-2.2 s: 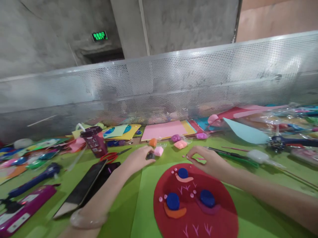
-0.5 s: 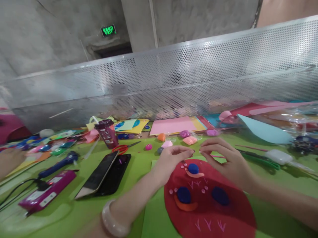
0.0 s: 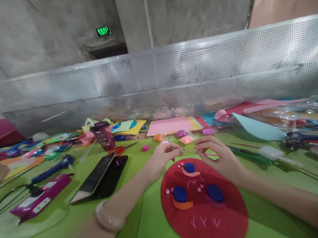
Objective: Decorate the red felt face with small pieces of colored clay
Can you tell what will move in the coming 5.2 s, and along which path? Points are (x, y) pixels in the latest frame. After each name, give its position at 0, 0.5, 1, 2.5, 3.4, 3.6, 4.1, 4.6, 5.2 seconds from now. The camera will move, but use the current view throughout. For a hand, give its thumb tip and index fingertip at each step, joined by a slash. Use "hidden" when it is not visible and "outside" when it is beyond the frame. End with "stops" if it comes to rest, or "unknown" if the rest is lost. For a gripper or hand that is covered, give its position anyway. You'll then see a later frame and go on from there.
left hand: (183, 151)/(182, 151) (174, 154)/(172, 154) (173, 153)/(169, 155) (174, 178)/(173, 174) (173, 176)/(172, 174) (173, 175)/(172, 171) (176, 178)/(172, 168) (176, 175)/(171, 168) (176, 172)/(171, 168)
right hand: (199, 150)/(196, 151) (199, 152)/(195, 153) (197, 154)/(193, 157) (195, 158)/(192, 161) (195, 158)/(192, 161) (194, 159)/(192, 161) (194, 159)/(192, 162) (194, 161)/(193, 163) (194, 162)/(192, 165)

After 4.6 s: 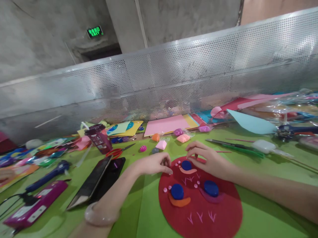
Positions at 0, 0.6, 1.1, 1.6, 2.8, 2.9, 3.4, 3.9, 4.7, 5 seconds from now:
tiny pink clay dot: hidden hidden hidden hidden hidden hidden (191, 142) (203, 164) (203, 166) (204, 167)
left hand: (173, 173)/(169, 167) (174, 170)/(168, 166) (174, 170)/(168, 166) (178, 154)/(177, 160) (185, 153)/(184, 155) (185, 154)/(184, 155) (181, 150)/(179, 151) (180, 149)/(181, 149) stops
right hand: (191, 158)/(189, 161) (190, 159)/(189, 162) (190, 159)/(189, 161) (191, 156)/(188, 159) (194, 152)/(190, 154) (194, 153)/(191, 155) (194, 144)/(192, 145) (207, 165)/(205, 169) (216, 164)/(203, 170) (218, 162)/(201, 163)

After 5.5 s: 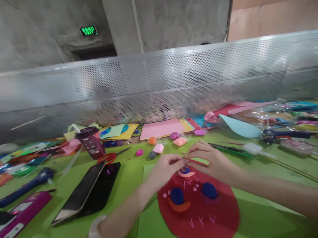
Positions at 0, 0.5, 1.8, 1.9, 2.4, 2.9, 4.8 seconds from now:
tiny pink clay dot: (184, 157) (187, 166) hidden hidden hidden (180, 221) (180, 221)
left hand: (188, 159)/(188, 166) (174, 147)/(179, 154) (171, 147)/(176, 154) (171, 147)/(176, 154) (171, 147)/(176, 154) (171, 147)/(176, 154) (166, 149)/(170, 149)
right hand: (190, 161)/(186, 162) (189, 165)/(189, 167) (190, 225)/(170, 221) (190, 226)/(170, 224) (193, 225)/(171, 227) (194, 222)/(171, 221) unknown

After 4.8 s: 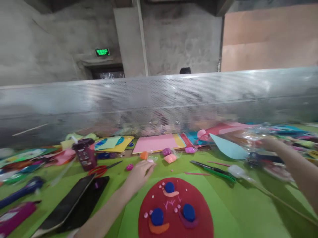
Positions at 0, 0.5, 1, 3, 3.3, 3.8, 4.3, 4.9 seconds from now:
red clay in plastic wrapper: hidden hidden (230, 119) (70, 215) (84, 215) (81, 218) (200, 166) (181, 173)
left hand: (154, 164)/(158, 165) (156, 165)/(161, 165) (160, 170)/(163, 156) (63, 228)/(70, 204) (72, 231)/(78, 204) (72, 230)/(76, 208) (202, 178)/(199, 156) (181, 182)/(183, 163)

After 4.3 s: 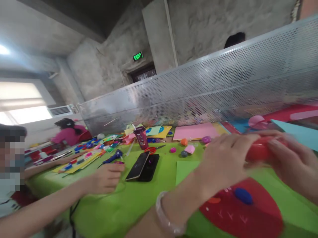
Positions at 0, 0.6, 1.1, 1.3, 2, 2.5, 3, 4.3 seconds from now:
red clay in plastic wrapper: (258, 151) (229, 160) (231, 165) (229, 161) (222, 158) (223, 160) (222, 160) (218, 153)
left hand: (263, 162)/(257, 140) (231, 168)/(231, 150) (241, 175)/(232, 152) (236, 168)/(232, 147) (233, 165)/(227, 156) (232, 164)/(226, 160) unknown
right hand: (260, 138)/(250, 138) (235, 151)/(234, 163) (233, 154)/(233, 166) (232, 153)/(230, 157) (231, 148)/(238, 163) (228, 152)/(233, 159) (229, 158)/(227, 161) (227, 151)/(232, 160)

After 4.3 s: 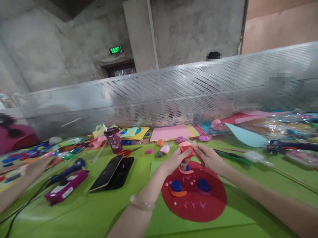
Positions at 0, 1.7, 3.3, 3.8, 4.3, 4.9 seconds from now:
red clay in plastic wrapper: (187, 150) (187, 154) (187, 152) (188, 148) (57, 116) hidden
left hand: (192, 149)/(191, 154) (185, 143)/(192, 146) (181, 141)/(189, 143) (196, 152)/(196, 153) (49, 132)/(70, 128) (179, 148)/(183, 150)
right hand: (193, 148)/(198, 155) (193, 151)/(198, 158) (194, 151)/(199, 159) (198, 143)/(197, 148) (198, 139)/(199, 146) (199, 142)/(197, 142)

